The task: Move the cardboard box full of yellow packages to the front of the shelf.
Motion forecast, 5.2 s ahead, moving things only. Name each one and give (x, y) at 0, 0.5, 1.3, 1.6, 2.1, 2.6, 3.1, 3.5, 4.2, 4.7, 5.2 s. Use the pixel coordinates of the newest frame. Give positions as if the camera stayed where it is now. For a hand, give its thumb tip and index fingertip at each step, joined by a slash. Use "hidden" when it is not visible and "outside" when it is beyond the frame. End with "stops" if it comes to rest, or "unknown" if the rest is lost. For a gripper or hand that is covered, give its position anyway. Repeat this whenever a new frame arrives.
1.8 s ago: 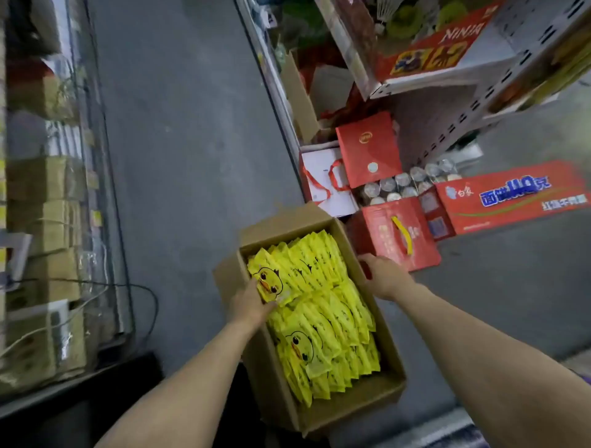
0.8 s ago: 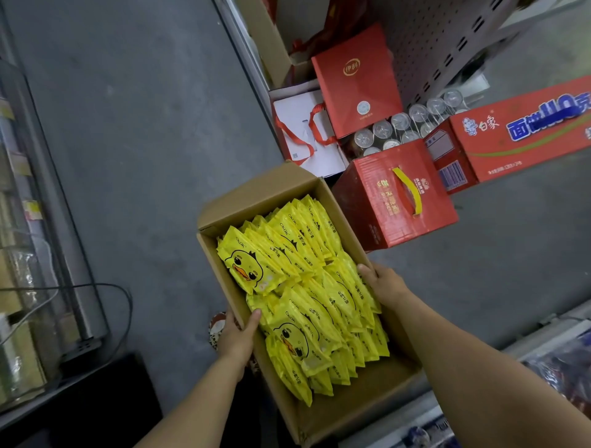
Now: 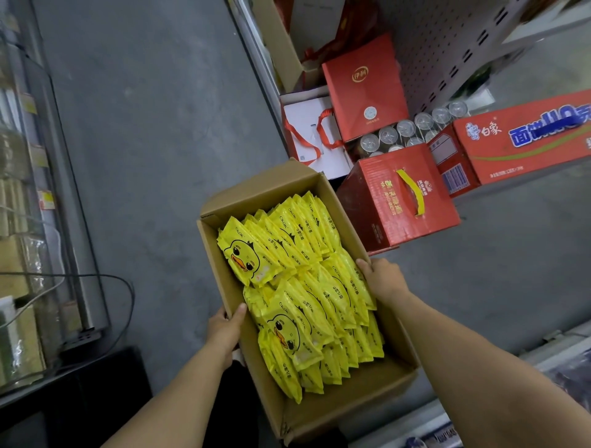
open cardboard box of yellow packages: (305, 300) (301, 304) (203, 208) (145, 127) outside outside outside outside outside outside outside
yellow duck package: (244, 252) (244, 252) (244, 252) (244, 252) (244, 252) (244, 252) (244, 252) (244, 252) (244, 252) (244, 252) outside
yellow duck package: (291, 333) (291, 333) (291, 333) (291, 333) (291, 333) (291, 333) (291, 333) (291, 333) (291, 333) (291, 333) outside
left hand: (244, 305)/(240, 305) (222, 292)/(218, 301) (59, 137)/(62, 159) outside outside outside outside outside outside outside outside
right hand: (358, 259)/(368, 275) (347, 248)/(361, 267) (229, 125)/(243, 152) (159, 13)/(169, 27) outside outside outside outside outside outside outside

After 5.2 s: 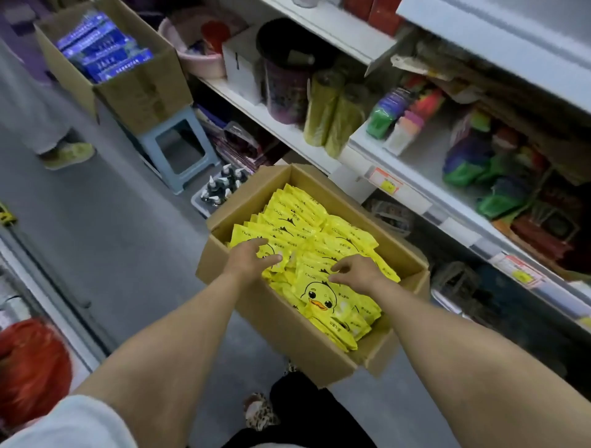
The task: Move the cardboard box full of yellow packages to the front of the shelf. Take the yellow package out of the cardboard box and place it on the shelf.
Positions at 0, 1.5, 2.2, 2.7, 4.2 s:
yellow duck package: (262, 249) (289, 267) (396, 110) (466, 21) outside
yellow duck package: (321, 294) (337, 272) (495, 117) outside outside
left hand: (282, 257)/(266, 242) (280, 237)/(284, 221) (365, 67)/(372, 73) outside outside
right hand: (327, 279)/(332, 272) (336, 266)/(350, 271) (492, 118)/(504, 124) outside outside

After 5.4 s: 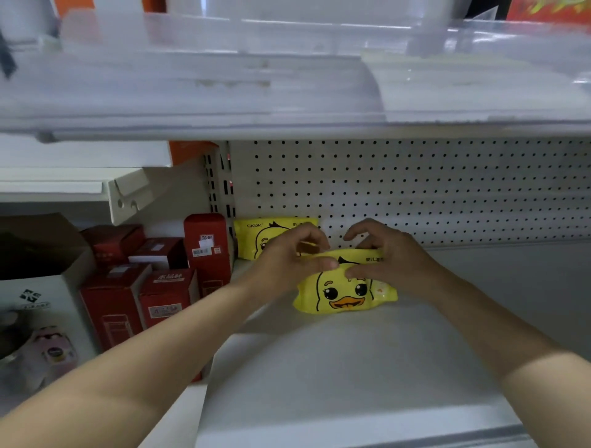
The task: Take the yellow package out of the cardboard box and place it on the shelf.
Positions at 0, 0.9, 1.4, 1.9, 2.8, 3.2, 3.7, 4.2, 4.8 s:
yellow duck package: (344, 283) (304, 267) (291, 242) (293, 238) (279, 233) stops
left hand: (336, 265)/(325, 251) (290, 286)/(286, 231) (261, 249)/(262, 214) (280, 269)/(266, 219) outside outside outside outside outside
right hand: (345, 277)/(345, 243) (308, 274)/(314, 234) (296, 251)/(308, 219) (319, 283)/(322, 231) outside outside outside outside outside

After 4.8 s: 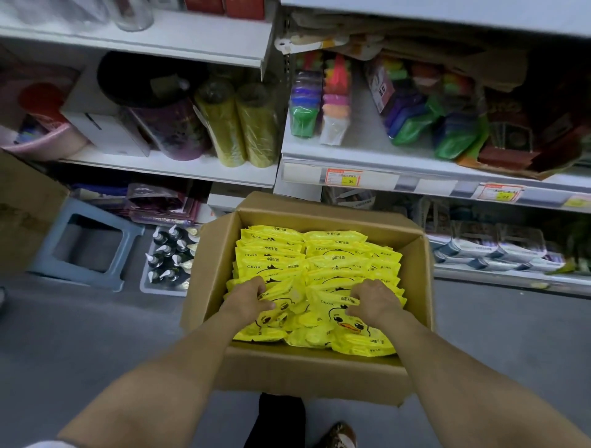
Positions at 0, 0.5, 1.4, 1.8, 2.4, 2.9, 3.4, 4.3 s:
yellow duck package: (277, 300) (333, 310) outside outside outside outside outside outside
yellow duck package: (349, 316) (410, 317) outside outside outside outside outside outside
left hand: (274, 304)/(261, 296) (349, 303)/(302, 270) (579, 68)/(525, 40) outside outside outside outside outside
right hand: (346, 307)/(353, 295) (413, 314)/(426, 298) outside outside outside outside outside outside

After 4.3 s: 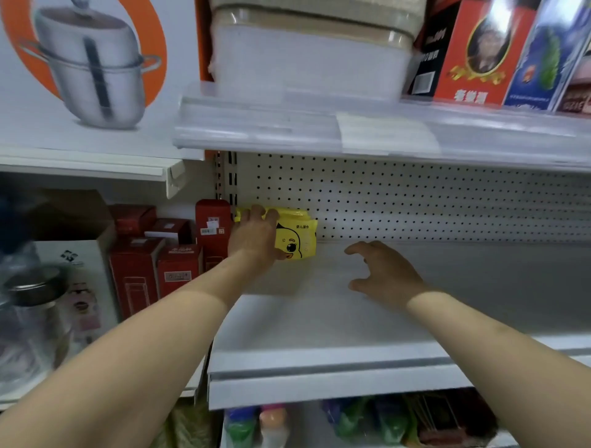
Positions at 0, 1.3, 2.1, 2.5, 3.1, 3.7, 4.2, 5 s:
yellow duck package: hidden outside outside outside outside outside (288, 350) (285, 254)
yellow duck package: hidden outside outside outside outside outside (518, 447) (365, 301)
left hand: (283, 254)/(273, 215) outside outside outside outside outside (291, 374)/(266, 331) (277, 264)/(273, 231)
right hand: (348, 282)/(345, 249) outside outside outside outside outside (455, 401)/(461, 373) (366, 307)/(362, 282)

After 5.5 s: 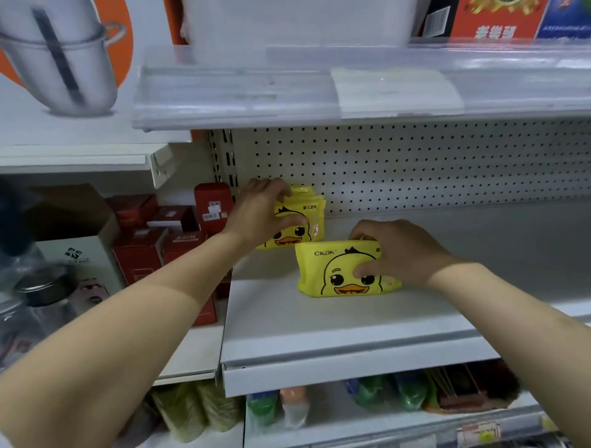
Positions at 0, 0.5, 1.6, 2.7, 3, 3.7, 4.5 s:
yellow duck package: (288, 223) (276, 203) hidden hidden hidden hidden hidden
yellow duck package: (347, 269) (279, 242) (297, 246) stops
left hand: (306, 222)/(288, 197) (270, 243)/(265, 213) (315, 447)/(291, 383) outside outside outside outside
right hand: (354, 275)/(351, 246) (301, 244)/(305, 203) (387, 447)/(368, 373) outside outside outside outside

